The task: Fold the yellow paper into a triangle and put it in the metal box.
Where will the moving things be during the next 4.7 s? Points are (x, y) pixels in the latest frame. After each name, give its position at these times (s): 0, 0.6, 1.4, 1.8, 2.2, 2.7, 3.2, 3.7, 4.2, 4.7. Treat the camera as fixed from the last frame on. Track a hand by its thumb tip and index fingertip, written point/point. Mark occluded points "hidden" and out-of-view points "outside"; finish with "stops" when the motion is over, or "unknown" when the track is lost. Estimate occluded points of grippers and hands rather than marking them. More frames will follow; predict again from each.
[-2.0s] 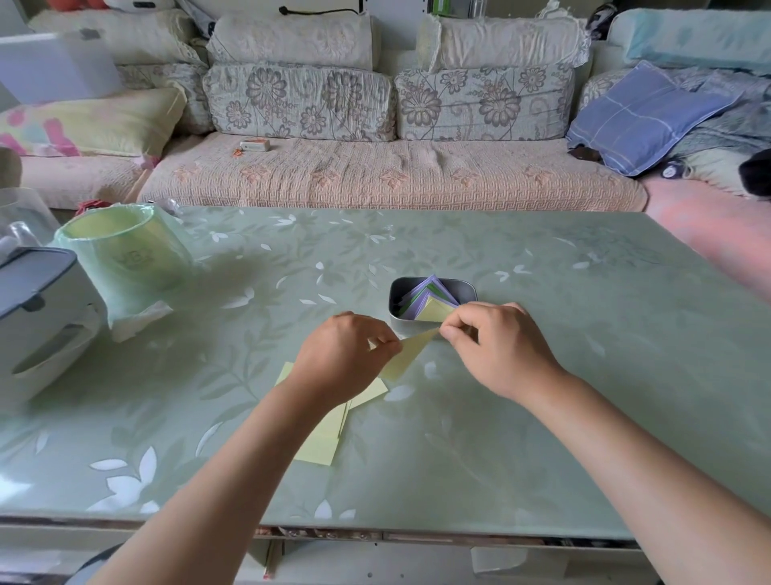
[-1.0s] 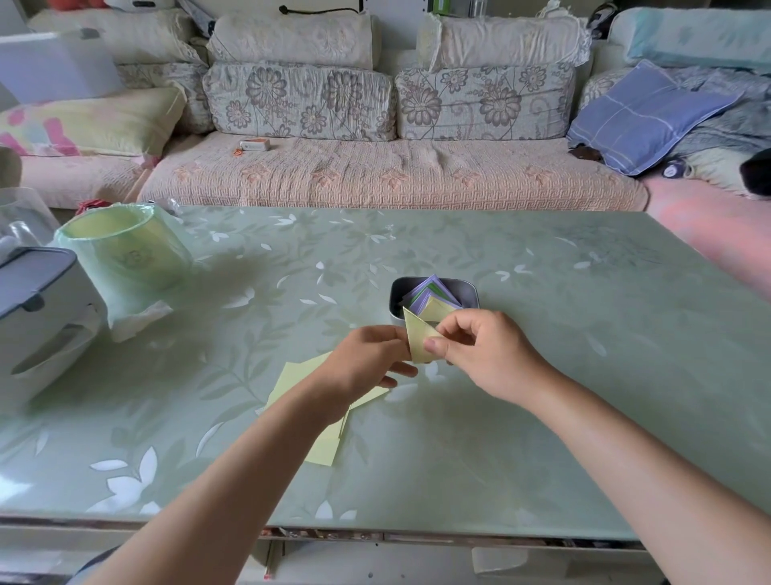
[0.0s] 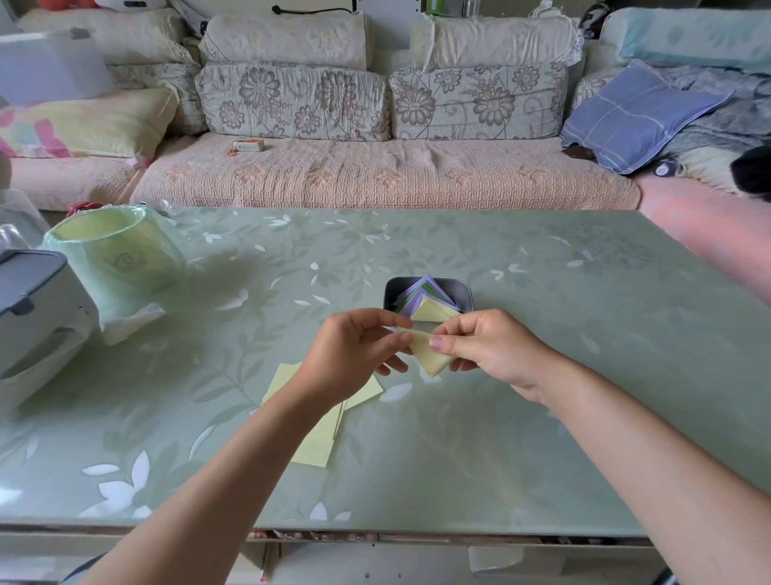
yellow paper sheet: (426, 351) (435, 366) (427, 398) (436, 389) (439, 394) (443, 390) (438, 397) (438, 395) (436, 392) (442, 390)
left hand: (407, 336)/(410, 328) (413, 358)/(417, 343) (408, 371)/(413, 372) (410, 389)/(425, 396) (415, 392)/(440, 402) (430, 409)/(450, 397) (438, 401)/(453, 390) (427, 419)/(443, 417) (443, 422)/(448, 411) (445, 421)/(445, 406)
right hand: (428, 342)/(429, 344) (431, 357)/(432, 358) (414, 382)/(420, 372) (414, 388)/(424, 372) (433, 393)/(435, 377) (456, 375)/(448, 372) (445, 382)/(449, 371) (447, 383)/(450, 373) (442, 394)/(443, 371) (468, 363)/(451, 369)

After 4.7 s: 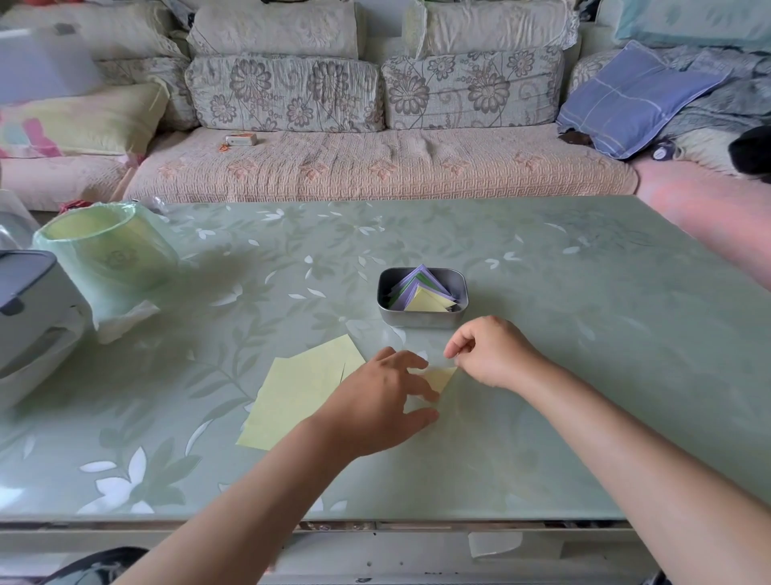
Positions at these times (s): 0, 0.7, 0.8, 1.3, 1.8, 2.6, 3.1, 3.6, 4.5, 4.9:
yellow paper sheet: (437, 380) (425, 388) (423, 387) (431, 360) (427, 370) (401, 356) (411, 360) (404, 368) (419, 360) (432, 328)
left hand: (440, 410)/(440, 396) (436, 401)/(438, 372) (434, 402)/(435, 372) (420, 363)/(421, 355) (417, 346)/(420, 357) (388, 339)/(392, 349) (407, 351)/(410, 357) (388, 355)/(399, 357) (410, 340)/(413, 346) (386, 338)/(393, 343)
right hand: (463, 353)/(446, 359) (432, 381)/(436, 379) (432, 382)/(436, 380) (445, 349)/(437, 343) (437, 346)/(440, 352) (455, 346)/(458, 350) (419, 353)/(432, 362) (422, 356)/(431, 364) (420, 334)/(423, 342) (436, 306)/(438, 314)

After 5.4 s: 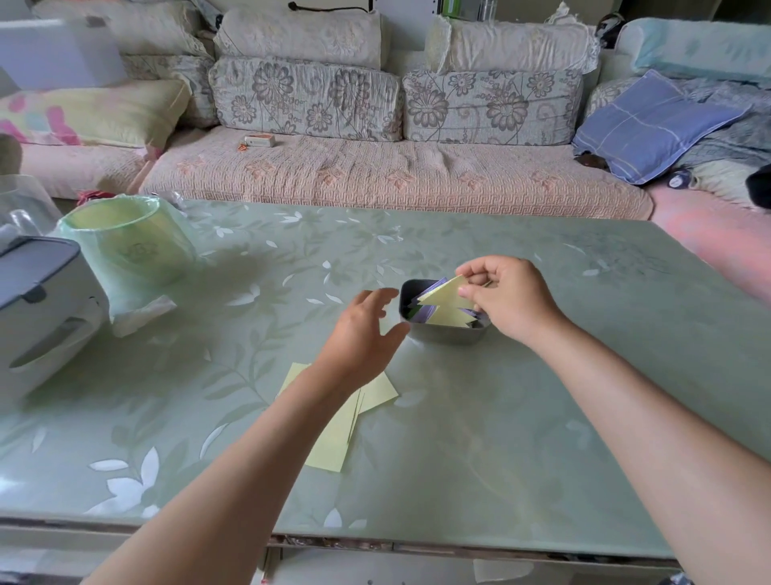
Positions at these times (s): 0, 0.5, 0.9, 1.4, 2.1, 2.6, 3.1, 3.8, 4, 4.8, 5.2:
yellow paper sheet: (448, 297) (437, 316) (438, 314) (448, 315) stops
yellow paper sheet: (330, 437) (330, 437) (330, 437) (307, 425) (323, 370) (339, 341) (371, 348) (431, 361) (433, 363) (434, 366) (437, 385)
left hand: (404, 323)/(397, 294) (412, 326)/(407, 304) (413, 333)/(405, 301) (337, 428)/(321, 341) (319, 388)/(322, 347) (326, 356)/(318, 317) (362, 338)/(363, 327) (421, 344)/(429, 353) (429, 352)/(430, 355) (422, 351)/(442, 339) (418, 370)/(429, 383)
right hand: (461, 289)/(458, 276) (437, 317)/(449, 316) (446, 313)/(452, 308) (360, 356)/(360, 343) (332, 392)/(333, 334) (372, 348)/(372, 345) (427, 376)/(388, 342) (437, 353)/(447, 366) (436, 355)/(443, 346) (441, 349)/(448, 368) (436, 365)/(442, 379)

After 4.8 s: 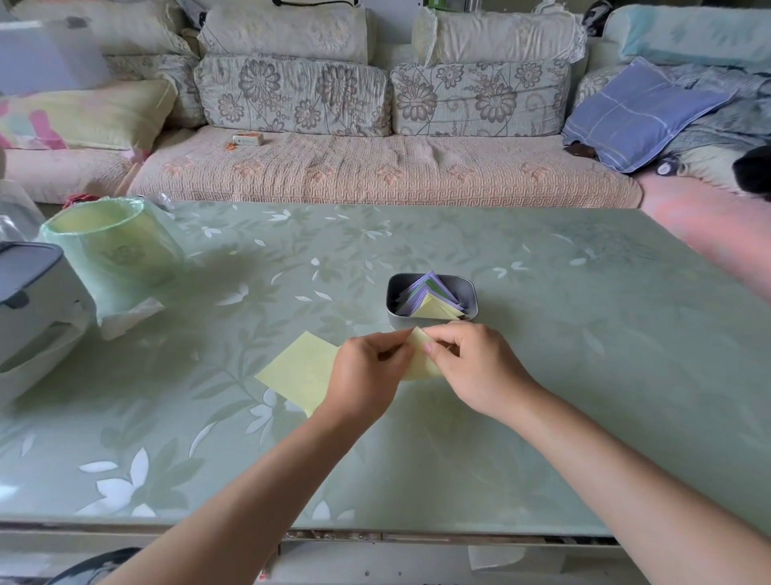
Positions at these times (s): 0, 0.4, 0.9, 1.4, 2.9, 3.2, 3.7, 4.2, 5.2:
yellow paper sheet: (418, 358) (422, 377) (420, 386) (418, 389) (415, 389) (409, 392) (417, 384) (430, 388) (423, 373)
left hand: (407, 344)/(426, 332) (405, 363)/(416, 375) (395, 384)/(418, 381) (401, 403)/(422, 390) (399, 435)/(399, 432) (366, 430)/(366, 425) (418, 431)/(418, 408) (422, 426)/(432, 406) (416, 375)/(414, 376)
right hand: (427, 341)/(435, 360) (422, 358)/(429, 371) (419, 362)/(429, 375) (420, 375)/(412, 373) (452, 432)/(447, 431) (453, 427)/(437, 426) (445, 419)/(438, 422) (473, 411)/(454, 406) (438, 374)/(437, 378)

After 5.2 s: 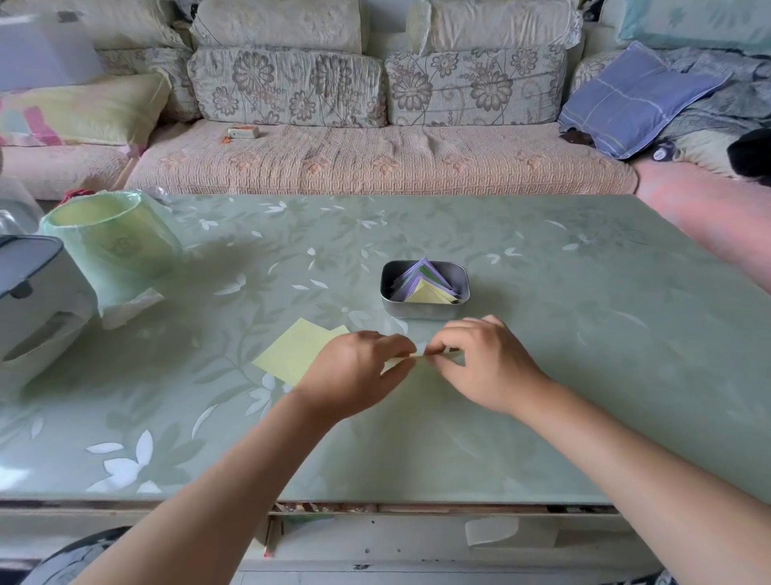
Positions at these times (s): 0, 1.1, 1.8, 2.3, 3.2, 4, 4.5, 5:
yellow paper sheet: (416, 356) (391, 347) (406, 346) (408, 345) (390, 327) (409, 331) (417, 340) (427, 375)
left hand: (408, 356)/(407, 357) (372, 328)/(375, 338) (385, 334)/(385, 346) (375, 325)/(378, 308) (383, 329)/(386, 329) (399, 327)/(402, 332) (398, 334)/(402, 302) (403, 362)/(402, 365)
right hand: (430, 355)/(430, 359) (453, 331)/(455, 337) (419, 326)/(426, 334) (431, 319)/(438, 327) (411, 346)/(412, 338) (416, 331)/(422, 317) (418, 334)/(427, 338) (424, 365)/(431, 366)

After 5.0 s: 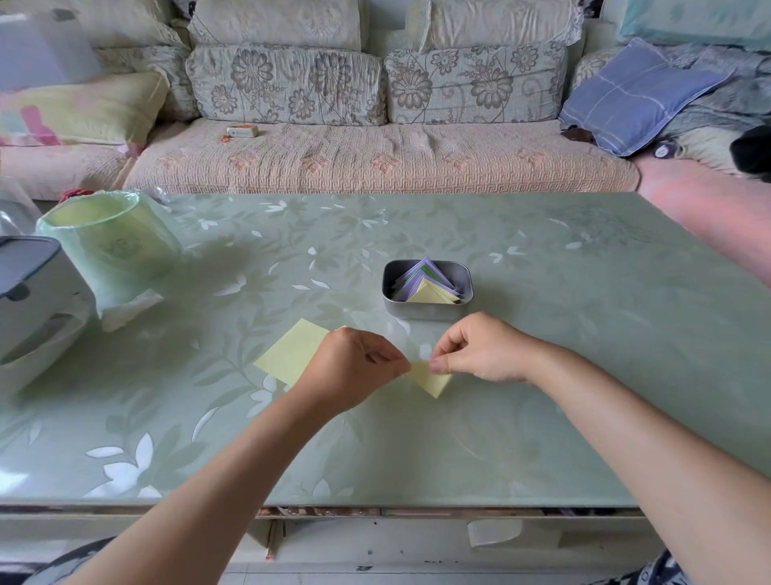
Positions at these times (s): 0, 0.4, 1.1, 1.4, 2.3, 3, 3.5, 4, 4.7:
left hand: (406, 363)/(405, 366) (398, 374)/(402, 374) (406, 396)/(442, 387) (411, 400)/(443, 386) (435, 404)/(445, 389) (432, 409)/(447, 404) (438, 403)/(424, 373) (430, 362)/(431, 369) (416, 344)/(419, 354)
right hand: (427, 366)/(434, 367) (419, 372)/(425, 360) (437, 378)/(435, 356) (437, 379)/(438, 355) (457, 353)/(448, 353) (455, 354)/(449, 355) (464, 356)/(440, 355) (433, 366)/(432, 362) (429, 346)/(433, 349)

